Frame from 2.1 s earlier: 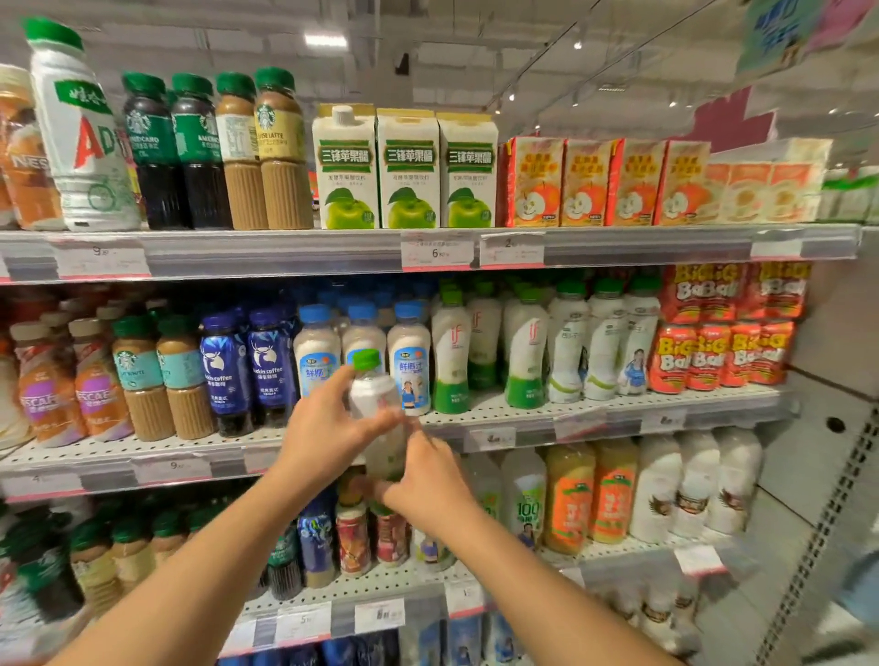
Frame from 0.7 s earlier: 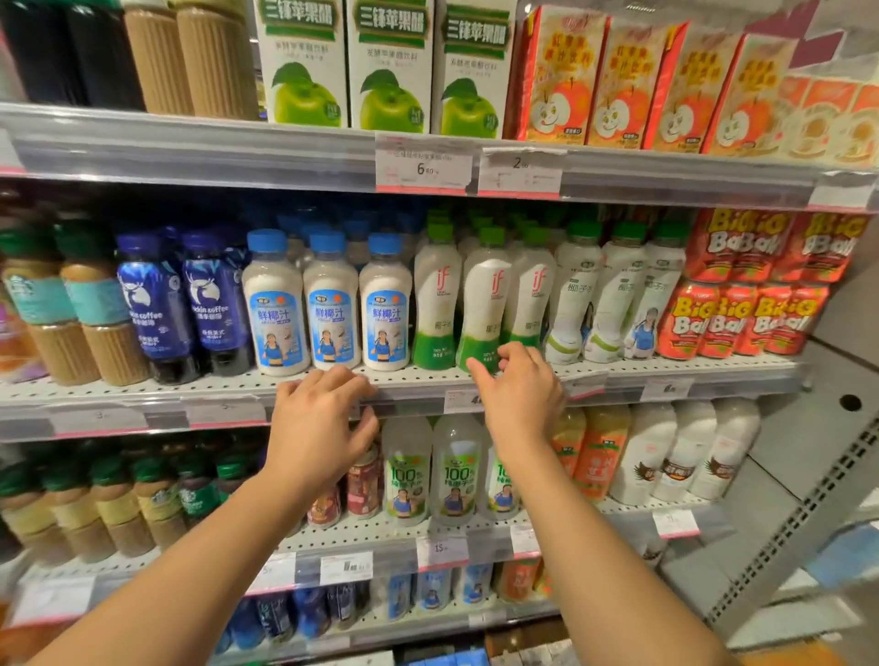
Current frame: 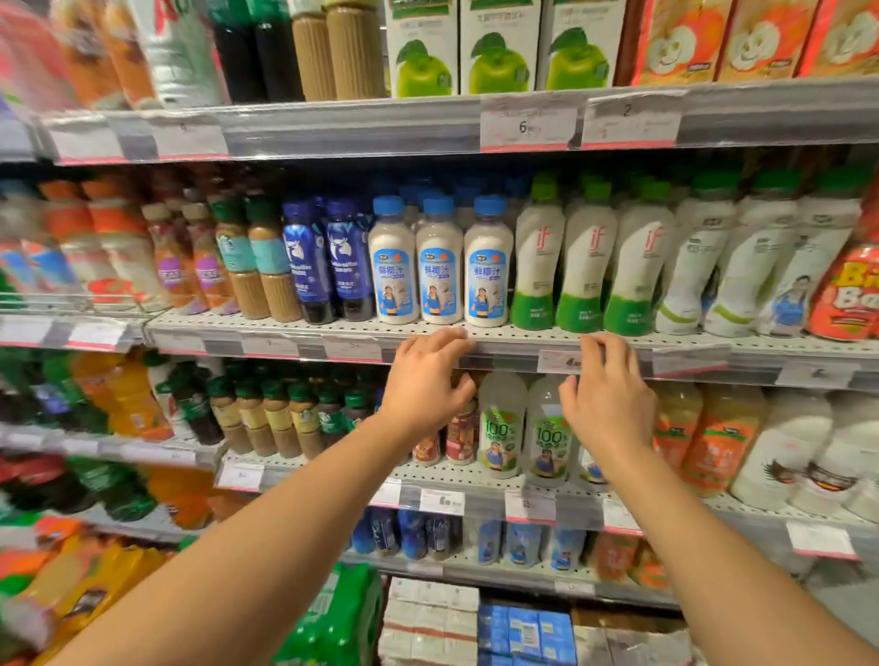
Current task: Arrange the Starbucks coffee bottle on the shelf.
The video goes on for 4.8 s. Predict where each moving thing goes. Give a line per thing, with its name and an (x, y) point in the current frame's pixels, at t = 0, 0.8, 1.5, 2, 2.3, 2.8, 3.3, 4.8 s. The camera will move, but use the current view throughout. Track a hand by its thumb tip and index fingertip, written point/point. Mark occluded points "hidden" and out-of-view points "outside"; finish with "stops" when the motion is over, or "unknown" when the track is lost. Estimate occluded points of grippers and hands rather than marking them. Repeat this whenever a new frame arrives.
Starbucks Americano bottle with green label: (357, 432) (357, 432) (353, 433) (356, 461) (345, 506) (369, 560) (306, 368) (357, 82)
Starbucks cheese latte bottle with yellow label: (357, 44) (357, 44) (357, 44) (357, 44) (357, 44) (357, 44) (357, 44) (386, 29)
left hand: (469, 379)/(473, 343) (266, 403)/(273, 358) (268, 389)/(276, 339) (276, 393)/(277, 339) (304, 534)/(313, 467) (348, 624)/(340, 572) (229, 371)/(243, 341) outside
right hand: (577, 384)/(591, 348) (376, 466)/(381, 433) (345, 421)/(357, 390) (350, 465)/(360, 442) (343, 494)/(367, 476) (332, 579)/(358, 548) (274, 351)/(326, 318) (359, 28)/(389, 14)

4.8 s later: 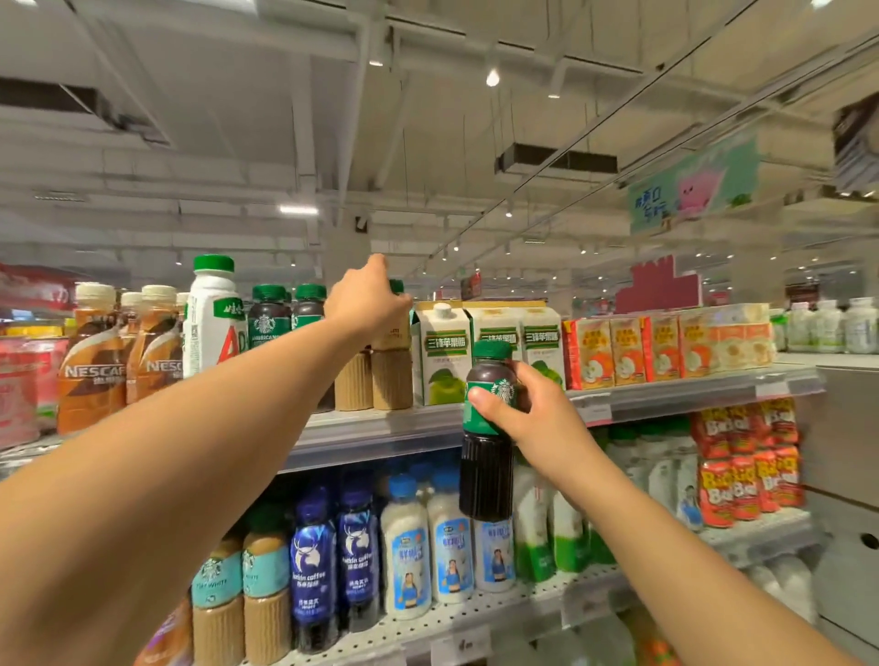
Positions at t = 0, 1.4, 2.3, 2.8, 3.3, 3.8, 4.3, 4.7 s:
Starbucks Americano bottle with green label: (489, 428) (388, 345) (394, 348) stops
Starbucks cheese latte bottle with yellow label: (391, 350) (303, 353) (302, 354) (303, 354) (305, 354) (352, 347) (354, 347) (349, 367)
Starbucks latte bottle with white label: (353, 373) (353, 373) (353, 373) (357, 348) (360, 323) (442, 331) (465, 384) (425, 529)
left hand: (409, 294)/(385, 262) (313, 276)/(306, 260) (311, 276)/(304, 267) (310, 278)/(304, 271) (312, 276)/(307, 267) (365, 278)/(358, 269) (366, 287)/(361, 282) (334, 434)/(341, 411)
right hand: (472, 390)/(477, 376) (365, 322)/(407, 282) (364, 328)/(380, 280) (330, 323)/(349, 288) (336, 310)/(352, 261) (424, 303)/(441, 255) (449, 357)/(463, 309) (406, 509)/(423, 446)

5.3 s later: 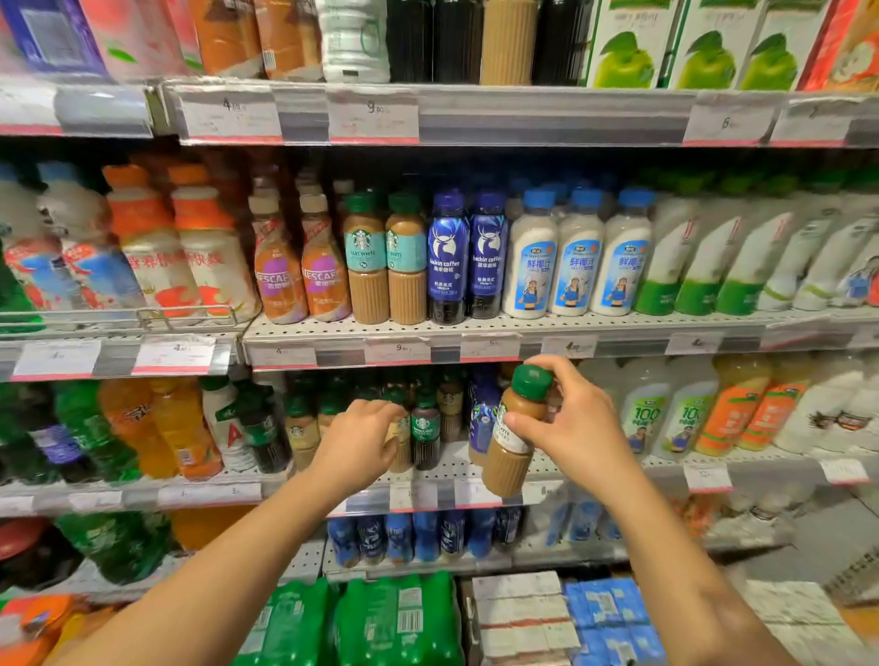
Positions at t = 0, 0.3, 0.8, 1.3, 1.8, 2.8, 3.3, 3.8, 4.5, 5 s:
Starbucks latte bottle with white label: (516, 431) (535, 462) (571, 482) (490, 444) (442, 432) (437, 427) (421, 426) (421, 423) (421, 414) (421, 414)
Starbucks Americano bottle with green label: (426, 430) (426, 430) (429, 436) (387, 456) (296, 492) (277, 492) (289, 486) (405, 437) (495, 238) (557, 16)
left hand: (395, 439)/(403, 409) (408, 417)/(420, 379) (438, 419)/(430, 393) (388, 441)/(369, 418) (298, 477)/(279, 455) (279, 479)/(260, 456) (295, 468)/(276, 445) (417, 406)/(395, 385) (410, 197)/(411, 133) (409, 176)/(410, 125)
right hand: (506, 422)/(523, 373) (529, 460)/(550, 419) (562, 478)/(585, 438) (485, 441)/(508, 404) (437, 422)/(458, 388) (432, 448)/(449, 444) (422, 453)/(435, 458) (398, 452)/(410, 407) (485, 237)/(503, 199) outside

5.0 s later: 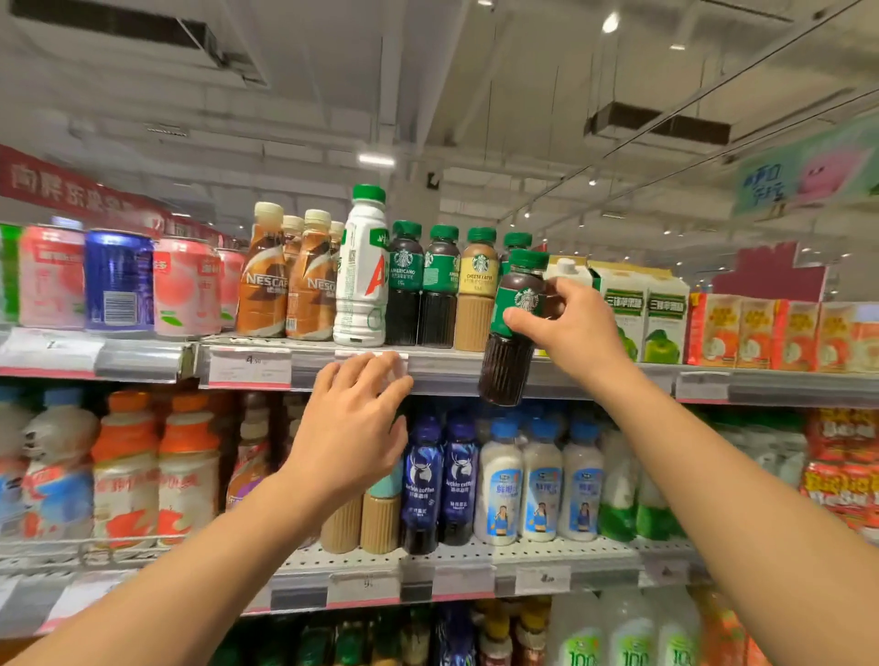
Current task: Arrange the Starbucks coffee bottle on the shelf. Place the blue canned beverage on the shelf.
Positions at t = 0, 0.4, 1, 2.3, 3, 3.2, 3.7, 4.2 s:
Starbucks cheese latte bottle with yellow label: (475, 291) (475, 291) (485, 288) (425, 395) (424, 399) (423, 400) (471, 489) outside
Starbucks Americano bottle with green label: (512, 330) (546, 296) (564, 291) (478, 295) stops
left hand: (397, 423)/(401, 382) (501, 256)/(511, 202) (512, 243)/(508, 212) (442, 327)/(431, 309) (444, 330)/(434, 316) (445, 329)/(434, 315) (501, 439)/(486, 403) outside
right hand: (504, 312)/(524, 301) (537, 273)/(559, 258) (565, 267)/(583, 250) (470, 326)/(498, 335) (504, 322)/(510, 339) (505, 329)/(505, 346) (446, 497)/(469, 462) outside

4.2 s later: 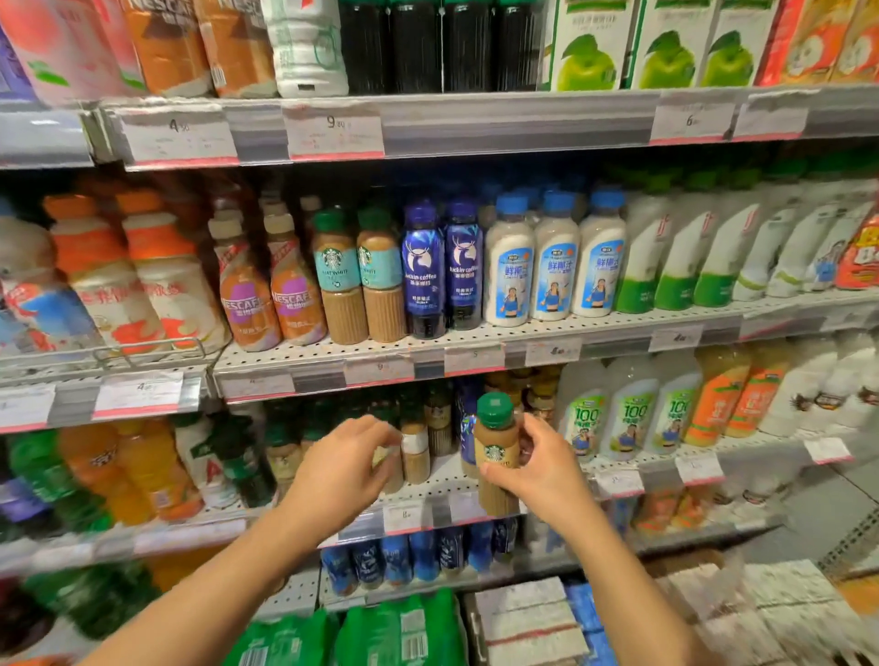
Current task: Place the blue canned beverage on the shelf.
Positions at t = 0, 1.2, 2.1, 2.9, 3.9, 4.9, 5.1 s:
Starbucks cheese latte bottle with yellow label: (497, 456) (439, 457) (446, 453) (442, 462) (440, 445) stops
left hand: (393, 458)/(400, 442) (419, 426)/(415, 394) (419, 430)/(417, 411) (342, 433)/(344, 401) (346, 438)/(347, 413) (291, 498)/(296, 452) (286, 487)/(291, 443)
right hand: (480, 471)/(494, 436) (432, 445)/(446, 407) (442, 432)/(449, 405) (408, 434)/(416, 408) (421, 437)/(422, 399) (365, 434)/(369, 402) (340, 439)/(351, 401)

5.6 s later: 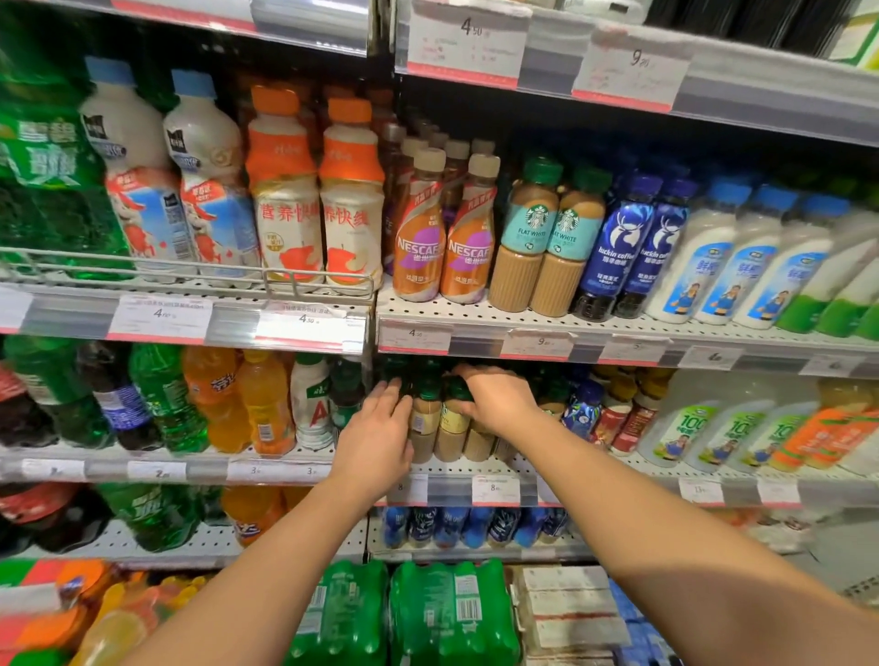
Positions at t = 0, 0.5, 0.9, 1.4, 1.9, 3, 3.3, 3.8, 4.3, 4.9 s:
light blue coffee bottle with gold cap: hidden hidden hidden hidden (533, 531) (533, 531) (537, 520) (540, 524) (548, 542) (508, 561)
dark blue patterned coffee bottle with purple cap: hidden hidden (431, 518) (431, 518) (431, 518) (431, 518) (438, 523) (437, 523) (437, 523) (412, 559)
left hand: (409, 439)/(409, 393) (470, 503)/(476, 480) (513, 588)/(514, 562) (485, 574)/(478, 542) (459, 557)/(461, 528) (430, 523)/(437, 487) (420, 526)/(433, 498) (428, 532)/(438, 510) (434, 544)/(444, 519) (411, 570)/(407, 548)
right hand: (451, 403)/(453, 367) (514, 501)/(512, 472) (590, 624)/(588, 598) (565, 543)/(563, 525) (525, 512)/(528, 497) (516, 523)/(507, 487) (540, 516)/(543, 510) (544, 514)/(547, 510) (554, 558)/(552, 540) (519, 576)/(526, 553)

